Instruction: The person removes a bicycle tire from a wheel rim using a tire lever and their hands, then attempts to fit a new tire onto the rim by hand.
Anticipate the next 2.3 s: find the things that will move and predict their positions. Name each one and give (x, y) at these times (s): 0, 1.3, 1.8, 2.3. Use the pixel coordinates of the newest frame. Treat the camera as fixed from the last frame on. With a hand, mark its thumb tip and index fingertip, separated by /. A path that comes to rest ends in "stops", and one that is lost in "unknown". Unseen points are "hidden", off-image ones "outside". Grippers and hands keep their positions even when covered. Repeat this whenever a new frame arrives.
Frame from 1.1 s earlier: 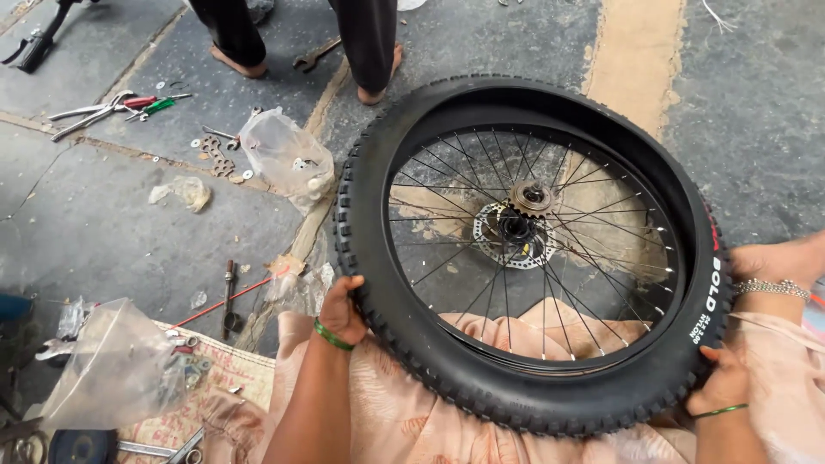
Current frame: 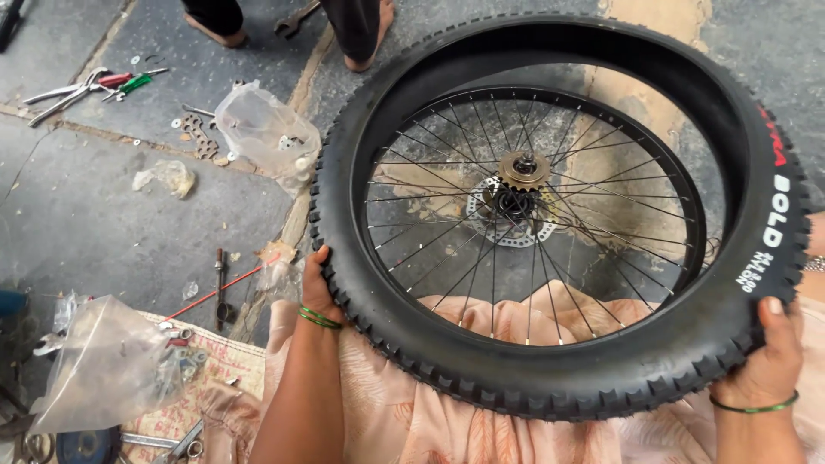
black knobby bicycle tire: (557, 217) (487, 207) (447, 185) (513, 229)
left hand: (324, 247)/(350, 241) (317, 257)/(333, 258) (331, 194)/(351, 196) (338, 272)/(362, 261)
right hand: (762, 305)/(763, 282) (719, 324)/(730, 308) outside (769, 406)/(747, 388)

